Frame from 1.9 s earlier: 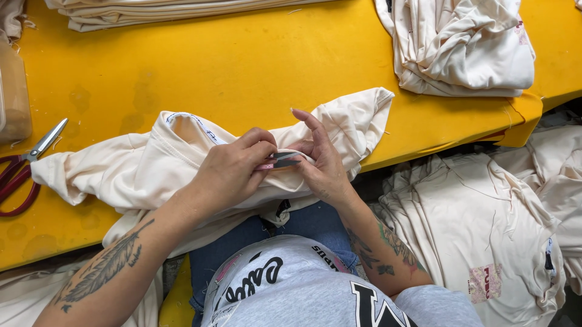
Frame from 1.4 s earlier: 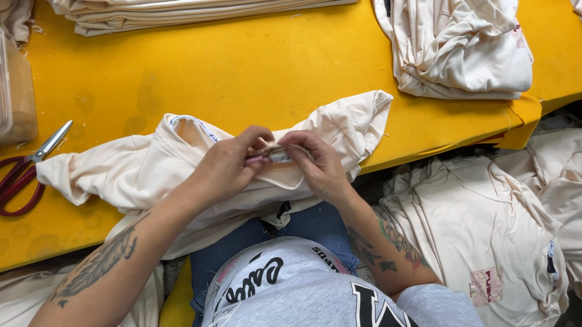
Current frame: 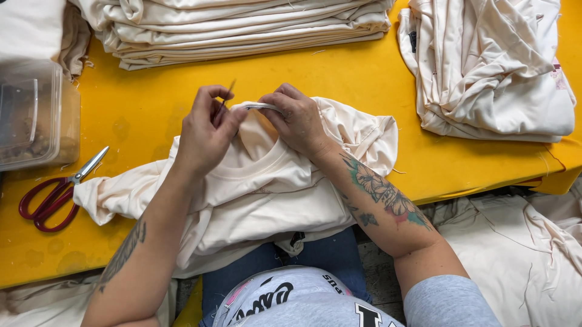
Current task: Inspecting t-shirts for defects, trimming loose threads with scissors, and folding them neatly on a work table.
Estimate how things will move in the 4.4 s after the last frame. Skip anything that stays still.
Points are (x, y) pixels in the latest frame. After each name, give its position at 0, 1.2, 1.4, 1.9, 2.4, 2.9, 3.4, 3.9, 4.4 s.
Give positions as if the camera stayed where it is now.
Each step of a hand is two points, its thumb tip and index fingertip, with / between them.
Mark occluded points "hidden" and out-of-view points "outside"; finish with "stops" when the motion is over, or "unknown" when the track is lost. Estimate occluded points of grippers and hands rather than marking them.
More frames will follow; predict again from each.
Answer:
small black-bladed thread snips: (224, 102) (243, 128) (240, 125) (240, 132) (241, 124) (241, 132) (231, 120) (241, 125) (245, 126)
left hand: (240, 110)/(230, 96) (242, 132)/(248, 118) (238, 128)/(245, 115) (243, 128)/(249, 120) (243, 130)/(243, 120) (245, 134)/(247, 123) (241, 128)/(238, 105) (241, 130)/(247, 114) (243, 129)/(250, 115)
right hand: (262, 105)/(259, 103) (258, 124)/(253, 119) stops

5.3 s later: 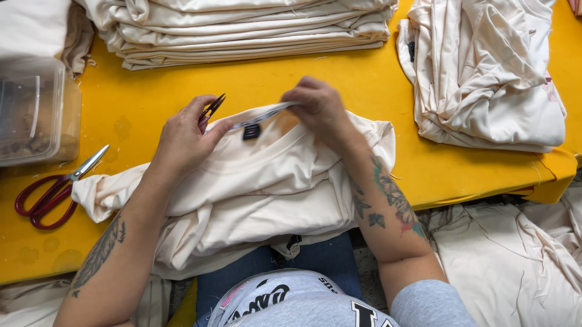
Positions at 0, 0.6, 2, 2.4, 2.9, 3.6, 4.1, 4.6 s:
cream t-shirt with red logo: (259, 186) (252, 182) (249, 173) (256, 169) stops
small black-bladed thread snips: (211, 109) (183, 150) (184, 56) (181, 92) (184, 99) (183, 108) (178, 101) (200, 105)
left hand: (228, 122)/(218, 102) (193, 153)/(185, 144) (189, 65)/(190, 46) (196, 98)/(196, 94) (204, 103)/(203, 102) (196, 103)/(200, 104) (202, 108)/(203, 108) (202, 114)/(196, 88)
right hand: (289, 108)/(282, 100) (319, 102)/(325, 90) (226, 83)/(219, 85) (221, 101)/(219, 95) (215, 98)/(214, 103) (212, 101)/(215, 100) (211, 103)/(212, 103) (219, 97)/(215, 99)

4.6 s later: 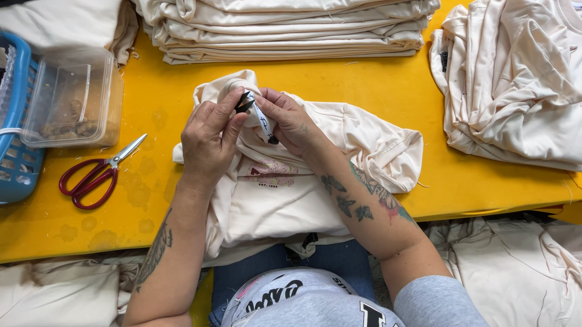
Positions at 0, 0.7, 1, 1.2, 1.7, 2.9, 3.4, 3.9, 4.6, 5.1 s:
small black-bladed thread snips: (242, 104) (248, 107) (248, 108) (248, 108) (215, 121) (228, 105) (244, 111) (233, 106) (226, 120) (222, 122)
left hand: (243, 113)/(240, 87) (248, 116)/(248, 91) (247, 118)/(249, 94) (246, 117)/(249, 95) (233, 112)/(231, 108) (236, 116)/(228, 89) (245, 118)/(242, 94) (234, 113)/(233, 91) (236, 115)/(234, 110) (234, 122)/(234, 118)
right hand: (256, 97)/(251, 99) (254, 99)/(248, 102) (253, 102)/(248, 105) (252, 103)/(247, 104) (247, 105)/(245, 108) (255, 98)/(250, 100) (255, 100)/(250, 101) (252, 102)/(247, 103) (245, 109)/(247, 110) (244, 109)/(240, 111)

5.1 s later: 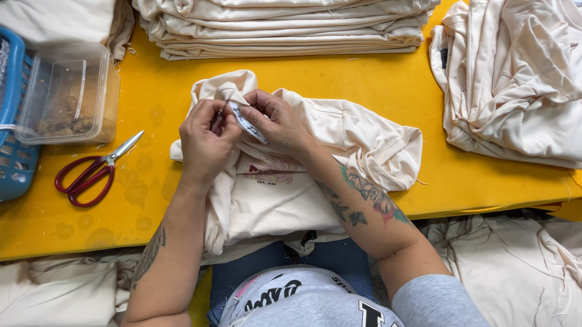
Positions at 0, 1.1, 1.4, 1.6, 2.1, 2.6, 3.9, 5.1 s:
small black-bladed thread snips: (218, 120) (239, 109) (232, 108) (212, 124) (214, 121) (224, 119) (237, 107) (237, 108)
left hand: (230, 119)/(230, 116) (241, 118)/(237, 97) (232, 114)/(231, 96) (228, 117)/(222, 102) (230, 114)/(228, 112) (228, 115)/(229, 111) (240, 116)/(235, 97) (240, 117)/(235, 98)
right hand: (240, 107)/(236, 109) (249, 101)/(246, 103) (246, 102)/(243, 105) (245, 104)/(243, 107) (237, 108)/(237, 108) (238, 108)/(240, 109) (250, 98)/(245, 100) (249, 99)/(245, 103)

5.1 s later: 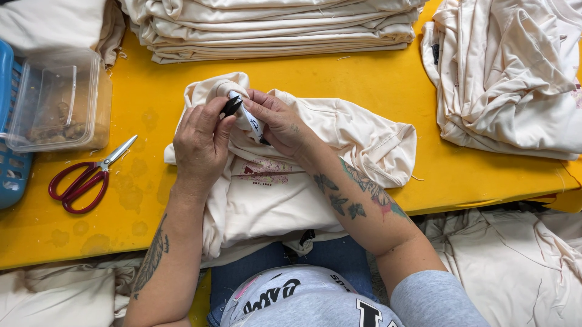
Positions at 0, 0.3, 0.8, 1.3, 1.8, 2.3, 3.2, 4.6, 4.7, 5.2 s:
small black-bladed thread snips: (230, 107) (230, 108) (218, 102) (213, 125) (204, 125) (207, 125) (192, 136) (223, 130) (223, 131) (217, 130)
left hand: (233, 116)/(227, 97) (233, 117)/(227, 97) (219, 115)/(216, 97) (226, 116)/(221, 111) (215, 114)/(205, 107) (219, 113)/(207, 98) (210, 114)/(204, 111) (228, 120)/(225, 118) (225, 121)/(224, 118) (225, 116)/(222, 109)
right hand: (242, 98)/(238, 102) (241, 101)/(237, 104) (241, 100)/(236, 103) (236, 108)/(236, 111) (233, 105)/(227, 111) (239, 108)/(237, 118) (244, 99)/(242, 107) stops

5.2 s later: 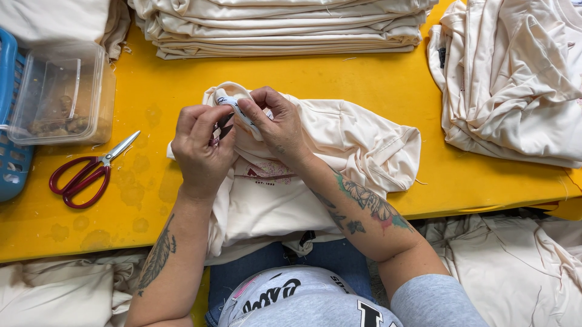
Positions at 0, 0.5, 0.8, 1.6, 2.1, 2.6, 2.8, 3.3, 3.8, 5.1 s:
cream t-shirt with red logo: (278, 169) (279, 169) (278, 169) (282, 171) (282, 170) (286, 173) (290, 175) (293, 174) (289, 170) (301, 175)
small black-bladed thread snips: (222, 129) (223, 128) (223, 123) (212, 121) (137, 104) (146, 104) (142, 105) (139, 105) (240, 132) (293, 134)
left hand: (230, 115)/(228, 107) (231, 116)/(228, 111) (231, 120)/(228, 119) (234, 118)/(217, 104) (161, 94)/(162, 93) (169, 93)/(172, 93) (167, 94)/(168, 100) (164, 92)/(171, 105) (258, 122)/(249, 110) (314, 140)/(307, 122)
right hand: (242, 101)/(244, 105) (240, 105)/(242, 109) (240, 104)/(240, 112) (244, 98)/(230, 106) (310, 102)/(320, 88) (306, 140)/(318, 137) (317, 142)/(319, 117) (332, 120)/(322, 110) (323, 127)/(320, 127) (324, 123)/(320, 125)

